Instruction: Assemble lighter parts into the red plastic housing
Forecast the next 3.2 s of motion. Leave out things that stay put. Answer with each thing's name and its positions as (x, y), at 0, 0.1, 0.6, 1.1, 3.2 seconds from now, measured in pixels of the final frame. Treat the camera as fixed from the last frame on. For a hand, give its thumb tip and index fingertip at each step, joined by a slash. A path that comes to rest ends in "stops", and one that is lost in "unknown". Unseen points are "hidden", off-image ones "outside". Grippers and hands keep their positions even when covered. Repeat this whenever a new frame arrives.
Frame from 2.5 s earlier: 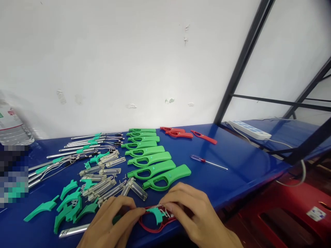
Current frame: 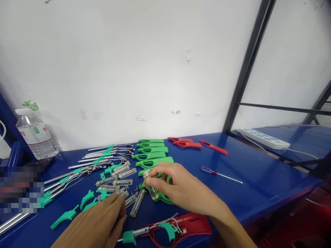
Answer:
clear plastic lighter fuel tank: (151, 187) (150, 187) (145, 187) (145, 188) (140, 188)
left hand: (117, 209)/(118, 220) (118, 206)/(120, 213) (125, 193)/(125, 199) (131, 190)/(132, 180) unknown
right hand: (145, 181)/(145, 189) (141, 188)/(148, 190) (137, 205)/(150, 193) (136, 201)/(150, 193) (129, 210)/(144, 197)

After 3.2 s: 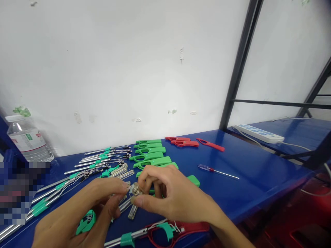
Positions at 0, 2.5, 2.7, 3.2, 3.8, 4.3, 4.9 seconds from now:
clear plastic lighter fuel tank: (136, 190) (154, 182) (171, 199) (184, 208) (181, 207) (180, 207) (179, 205)
right hand: (124, 214)/(139, 199) (150, 184)/(160, 199) (167, 201)/(174, 205) (187, 224)/(188, 210) (177, 203)/(184, 212) (177, 205)/(184, 214) (177, 206)/(181, 212)

